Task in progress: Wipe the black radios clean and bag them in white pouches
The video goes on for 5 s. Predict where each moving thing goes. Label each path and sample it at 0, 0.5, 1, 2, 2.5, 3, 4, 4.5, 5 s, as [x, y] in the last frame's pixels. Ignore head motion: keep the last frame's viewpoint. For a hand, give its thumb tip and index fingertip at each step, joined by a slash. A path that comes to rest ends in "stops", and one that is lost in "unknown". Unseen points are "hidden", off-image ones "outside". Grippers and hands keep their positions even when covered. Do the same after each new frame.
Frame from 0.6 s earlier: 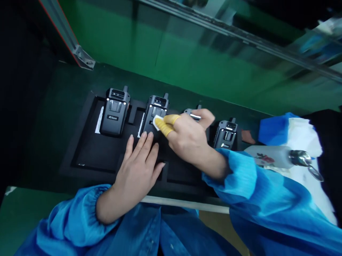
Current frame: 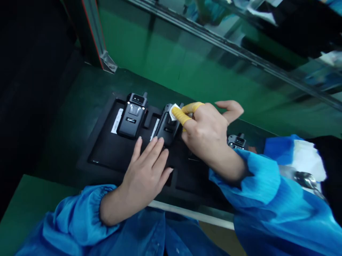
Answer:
black radio: [133, 116] [133, 116] [133, 116] [133, 116] [133, 112] [124, 108] [129, 105] [131, 107] [131, 107]
black radio: [236, 143] [236, 143] [236, 143] [236, 143] [236, 143] [233, 152] [234, 144] [241, 148] [241, 148]
small white wipe: [174, 112] [145, 102] [149, 102] [237, 130] [276, 190] [269, 191] stops
left hand: [167, 163]/[166, 149] [141, 152]/[138, 138] [140, 151]/[138, 139] [138, 154]/[139, 138] [150, 141]/[127, 110] [137, 126]/[115, 107] [117, 125]/[130, 121] [169, 151]/[157, 115] [174, 130]/[166, 118]
right hand: [184, 114]/[176, 119] [147, 101]/[148, 113] [154, 102]/[152, 113] [250, 145]/[239, 137] [283, 208]/[271, 196] [212, 166]/[246, 157] [246, 165]/[239, 153] [234, 165]/[249, 149] [210, 144]/[211, 132]

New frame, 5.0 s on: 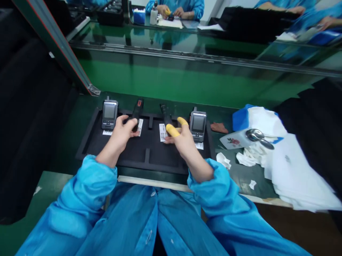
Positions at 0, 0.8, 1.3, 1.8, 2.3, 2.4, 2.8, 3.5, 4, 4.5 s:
small white wipe: [223, 161] [223, 161] [224, 156] [199, 111] [198, 111] [203, 116] [201, 135] [175, 116] [170, 108] [163, 111]
left hand: [136, 120]/[132, 115] [128, 129]/[131, 122] [192, 164]/[192, 152] [210, 166]/[201, 145] [209, 164]/[201, 145] [210, 164]/[201, 146] [207, 160]/[203, 153] [169, 150]/[168, 140] [166, 149]/[167, 141] [166, 149]/[166, 141]
right hand: [165, 124]/[171, 118] [173, 138]/[178, 124] [229, 160]/[222, 158] [203, 116]/[193, 120] [206, 114]/[194, 116] [208, 121]/[197, 121] [213, 138]/[200, 137] [183, 119]/[174, 120] [173, 116]/[168, 120] [169, 116]/[162, 119]

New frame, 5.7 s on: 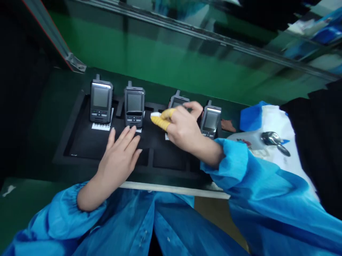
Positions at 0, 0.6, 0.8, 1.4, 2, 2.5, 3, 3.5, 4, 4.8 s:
small white wipe: [156, 114] [127, 98] [128, 116] [128, 90] [131, 129] [105, 100] [97, 109] [112, 104] [101, 110] [102, 109]
left hand: [137, 148]/[140, 137] [138, 147]/[140, 134] [139, 147]/[139, 133] [140, 147]/[139, 135] [123, 144]/[128, 145] [107, 137]/[109, 127] [107, 137]/[109, 127] [108, 137]/[109, 128] [108, 138]/[109, 128] [82, 137]/[84, 128]
right hand: [160, 122]/[155, 125] [130, 105]/[129, 108] [129, 115]/[131, 118] [130, 99]/[132, 105] [136, 130]/[132, 131] [102, 104]/[106, 109] [96, 108]/[103, 113] [111, 110]/[112, 112] [97, 107]/[104, 113] [101, 114]/[103, 119]

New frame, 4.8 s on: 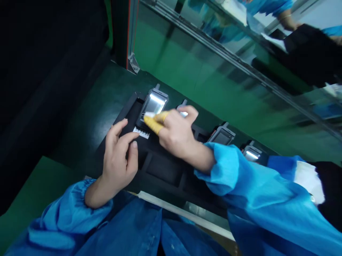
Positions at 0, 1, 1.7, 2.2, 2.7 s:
small white wipe: [149, 114] [276, 210] [255, 211] stops
left hand: [133, 143]/[140, 134] [147, 147]/[149, 135] unknown
right hand: [153, 123]/[148, 125] [297, 233]/[285, 225] [328, 220]/[322, 217] outside [268, 223]/[251, 209]

